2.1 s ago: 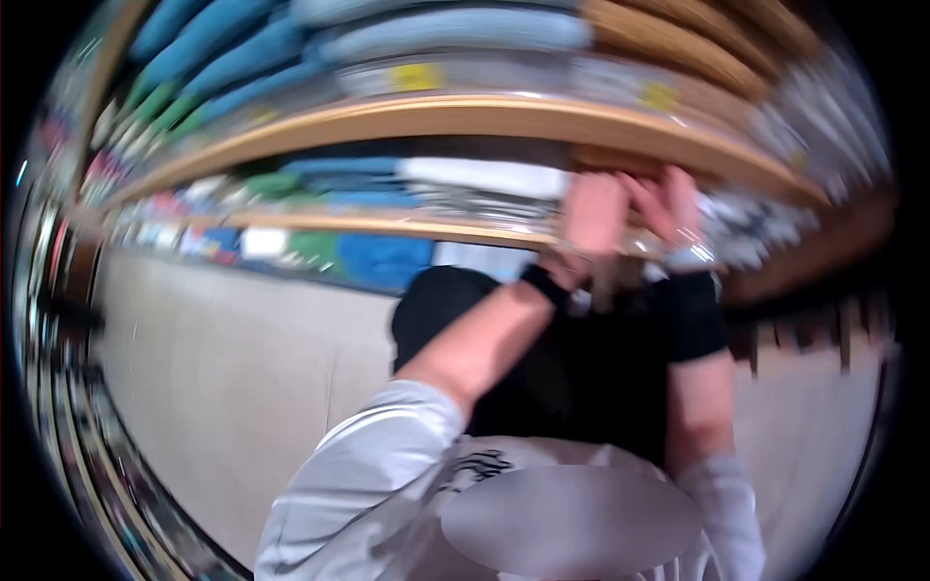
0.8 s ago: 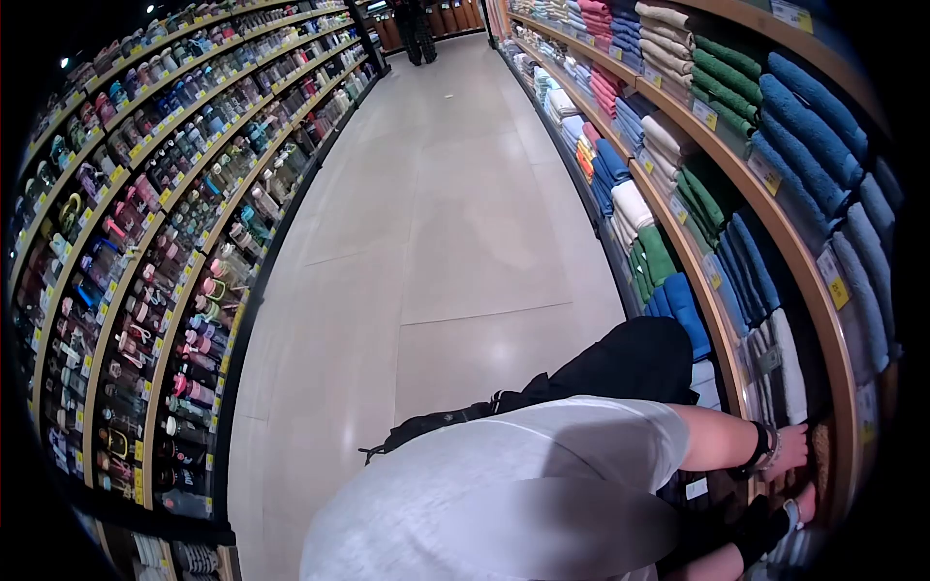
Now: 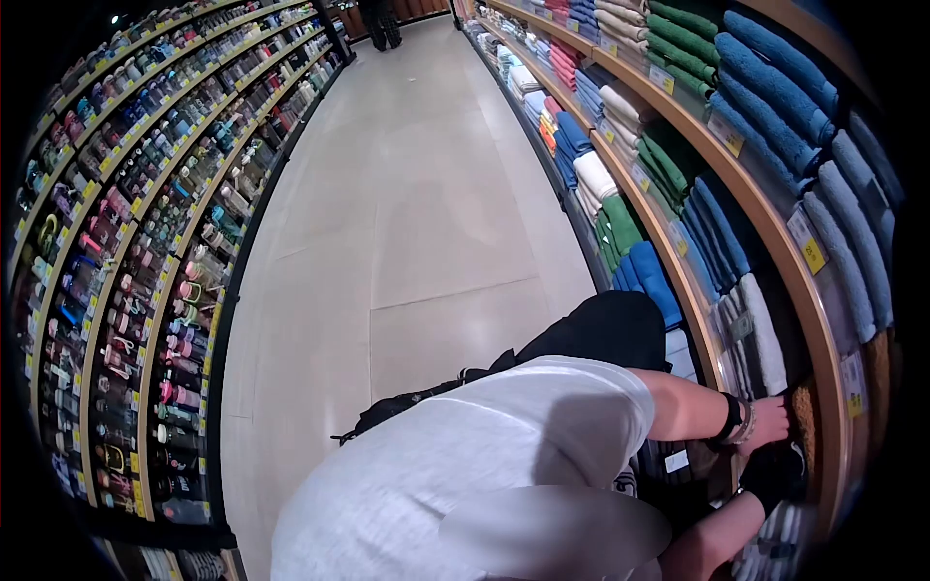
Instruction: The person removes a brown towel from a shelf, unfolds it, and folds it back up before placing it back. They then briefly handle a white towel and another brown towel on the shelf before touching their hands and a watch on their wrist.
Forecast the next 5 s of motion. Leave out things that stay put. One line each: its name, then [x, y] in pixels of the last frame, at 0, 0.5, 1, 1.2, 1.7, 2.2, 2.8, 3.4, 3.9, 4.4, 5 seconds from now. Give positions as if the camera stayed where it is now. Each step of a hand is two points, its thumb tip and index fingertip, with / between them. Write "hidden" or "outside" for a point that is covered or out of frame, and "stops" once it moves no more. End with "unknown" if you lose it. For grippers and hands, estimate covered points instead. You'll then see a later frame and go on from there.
stack of folded brown towels: [799, 431] [795, 430] [794, 437] [798, 438] [793, 444] [796, 436] [783, 439] [782, 439] [780, 440] stops
left hand: [753, 451]/[774, 438] [777, 431]/[780, 427] [783, 431]/[784, 424] [781, 432]/[786, 428] [782, 435]/[789, 430] [780, 430]/[793, 430] [745, 433]/[755, 405] [755, 428]/[744, 430] [749, 428]/[742, 405] [749, 428]/[740, 406] [743, 434]/[739, 422]
right hand: [777, 449]/[789, 448] [797, 429]/[809, 431] [818, 469]/[822, 446] [812, 469]/[813, 458] [835, 448]/[834, 432] [818, 451]/[805, 447] [768, 490]/[771, 491] [763, 488]/[759, 489] [771, 481]/[757, 486] [760, 490]/[756, 492] [752, 494]/[745, 501]

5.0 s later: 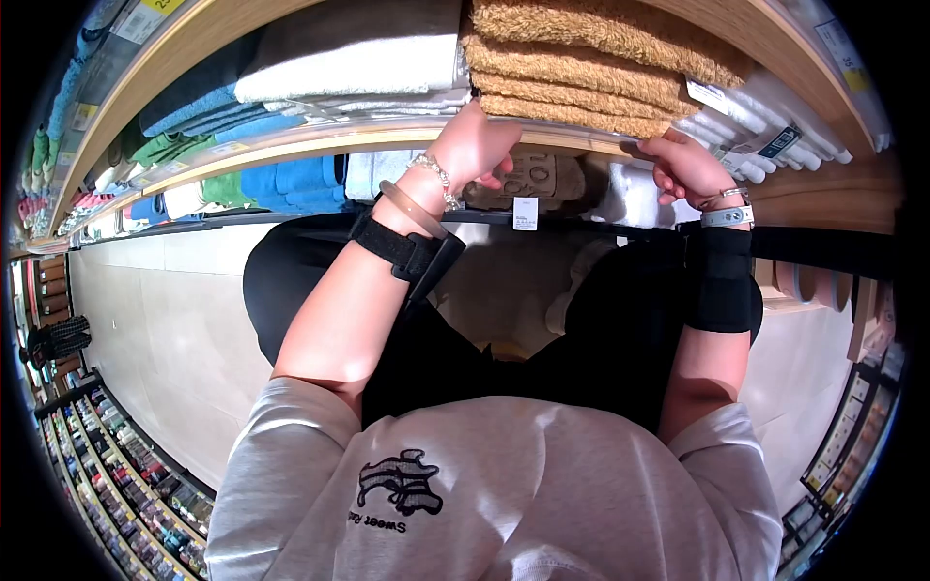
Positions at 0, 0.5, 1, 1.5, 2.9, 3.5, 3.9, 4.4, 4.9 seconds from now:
stack of folded brown towels: [584, 70] [581, 66] [576, 69] [572, 68] [617, 73] [614, 67] [604, 74] [599, 75] [533, 75]
left hand: [520, 133]/[500, 126] [515, 117]/[500, 121] [515, 112]/[497, 128] [516, 110]/[494, 128] [533, 6]/[536, 26] [527, 10]/[536, 30] [525, 12]/[517, 10] [504, 23]/[487, 13] [351, 17]/[364, 5]
right hand: [642, 140]/[644, 152] [639, 134]/[649, 150] [637, 130]/[647, 161] [637, 123]/[645, 155] [697, 104]/[714, 97] [661, 105]/[691, 96] [664, 72]/[676, 99] [689, 74]/[691, 92] [715, 37]/[699, 17]

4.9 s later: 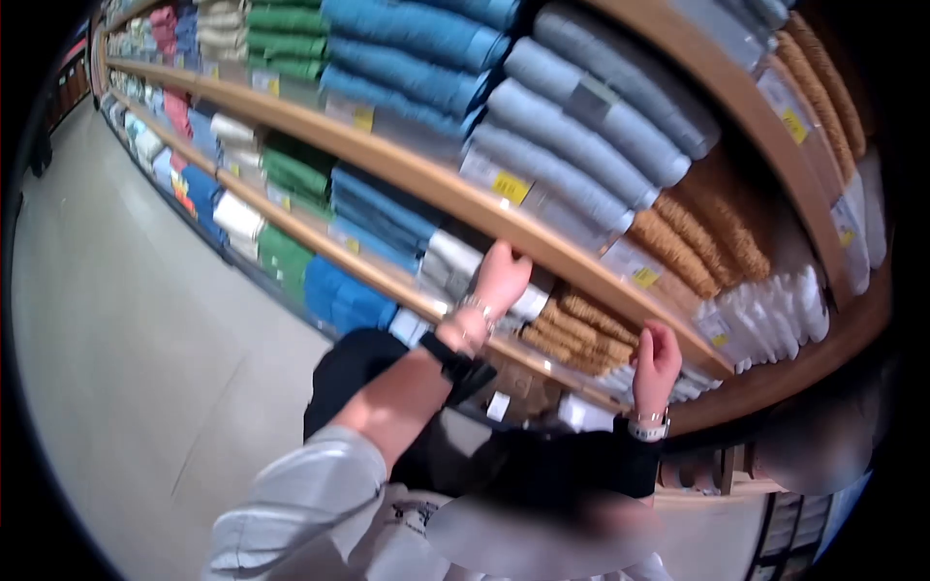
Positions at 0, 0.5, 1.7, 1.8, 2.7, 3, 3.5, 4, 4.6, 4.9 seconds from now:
folded white towel: [465, 256] [465, 256] [491, 257] [490, 257] [497, 264] [497, 267] [501, 264] [496, 260] [489, 263] [486, 265]
left hand: [518, 258]/[523, 255] [528, 289]/[529, 287] [455, 243]/[457, 252] [455, 245]/[453, 250] [466, 242]/[471, 255] [467, 246]/[465, 263] [463, 246]/[463, 259] [465, 253]/[458, 256] [469, 249]/[461, 257] [458, 243]/[456, 256]
right hand: [646, 333]/[644, 326] [535, 332]/[543, 318] [538, 271]/[532, 264] [534, 274]/[522, 272] [537, 286]/[518, 292] [536, 290]/[517, 302] [539, 296]/[540, 298] [543, 256]/[538, 247] [521, 279]/[542, 271] [492, 303]/[510, 273]

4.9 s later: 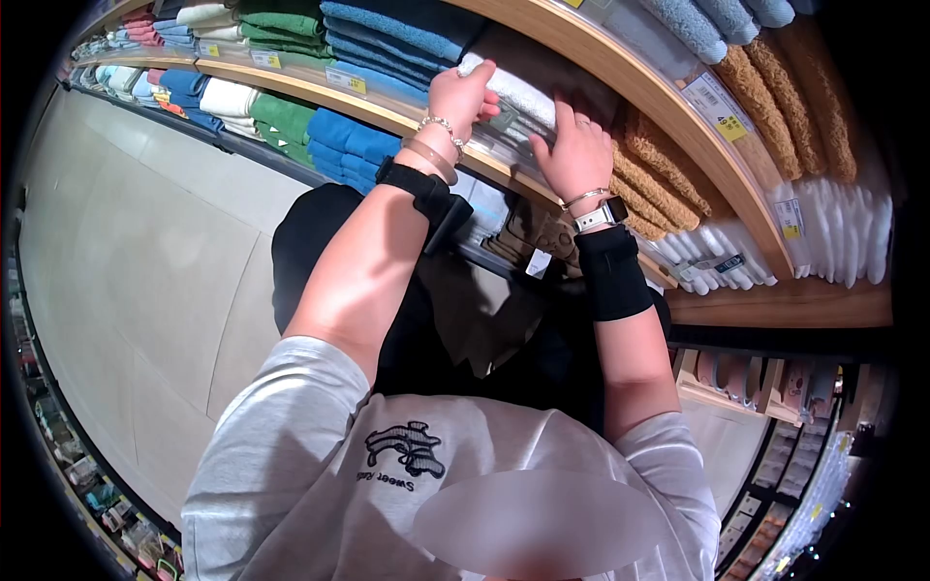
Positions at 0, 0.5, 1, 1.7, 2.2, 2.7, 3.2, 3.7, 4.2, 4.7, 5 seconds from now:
folded white towel: [529, 90] [540, 94] [549, 96] [546, 100] [539, 100] [528, 89] stops
left hand: [491, 62]/[489, 80] [454, 61]/[450, 53] [556, 171]/[564, 109] [597, 218]/[614, 161] [570, 172]/[584, 114] [641, 215]/[654, 220] [639, 140]/[621, 136] [637, 133]/[617, 132] [715, 243]/[722, 189] [703, 266]/[728, 190] [708, 270]/[729, 194]
right hand: [538, 138]/[560, 101] [545, 211]/[557, 176] [537, 269]/[540, 236] [547, 297]/[545, 258] [545, 299]/[545, 262] [588, 248]/[589, 230] [547, 270]/[543, 250] [555, 278]/[546, 268] [773, 228]/[761, 236] [755, 256]/[763, 207] [730, 261]/[747, 209]

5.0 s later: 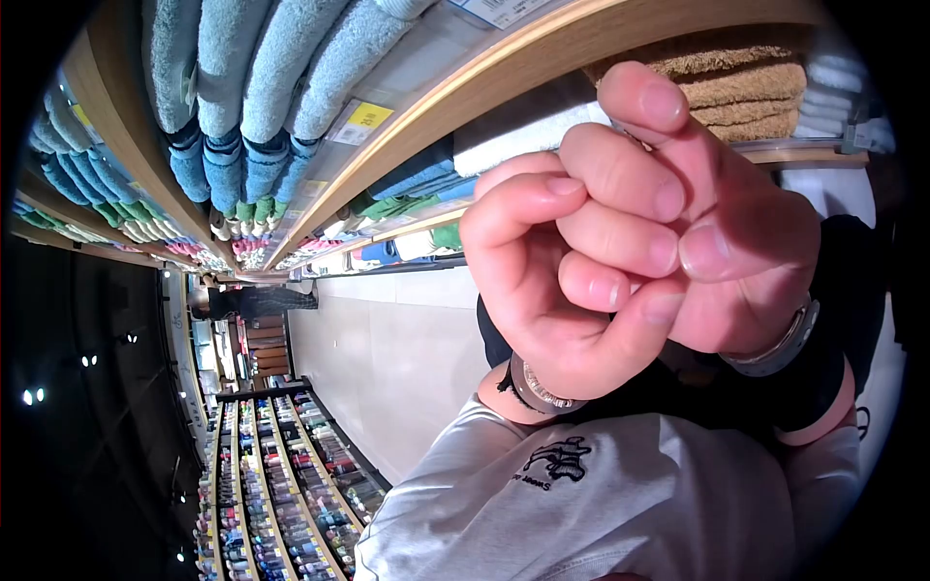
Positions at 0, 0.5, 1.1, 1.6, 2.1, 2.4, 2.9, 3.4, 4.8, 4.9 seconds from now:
left hand: [676, 298]/[536, 184] [670, 303]/[527, 227] [673, 305]/[551, 231] [648, 272]/[550, 187] [626, 275]/[591, 151] [640, 270]/[595, 149] [634, 249]/[575, 144] [634, 242]/[559, 150] [631, 225]/[556, 155] [628, 226]/[555, 157]
right hand: [703, 262]/[662, 98] [690, 299]/[591, 110] [669, 294]/[572, 120] [668, 242]/[592, 99] [759, 130]/[709, 153] [748, 139]/[708, 164] [728, 140]/[684, 153] [706, 178]/[665, 135] [638, 217]/[578, 89] [647, 216]/[588, 89]

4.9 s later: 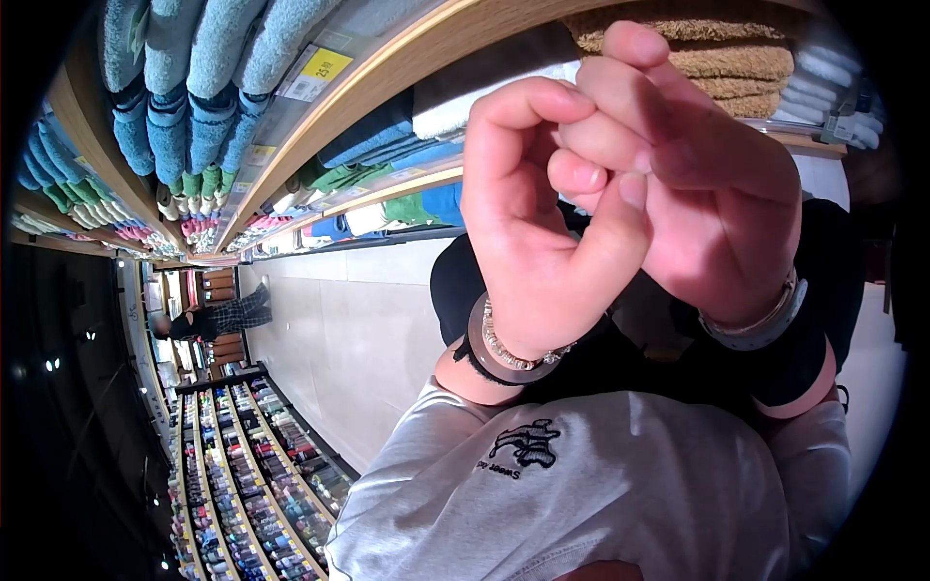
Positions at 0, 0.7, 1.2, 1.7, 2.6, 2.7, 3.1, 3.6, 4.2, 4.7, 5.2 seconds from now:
left hand: [636, 172]/[555, 86] [637, 189]/[567, 96] [634, 183]/[571, 100] [628, 177]/[574, 100] [653, 231]/[582, 107] [640, 229]/[588, 118] [636, 195]/[602, 151] [630, 178]/[603, 152] [632, 176]/[606, 150] [641, 197]/[603, 162] [641, 206]/[603, 170]
right hand: [685, 144]/[608, 5] [666, 138]/[609, 50] [678, 115]/[621, 52] [670, 151]/[616, 88] [655, 166]/[603, 97] [650, 154]/[595, 84] [657, 139]/[589, 75] [665, 146]/[597, 81] [677, 144]/[610, 90] [700, 168]/[593, 53] [702, 183]/[589, 53]

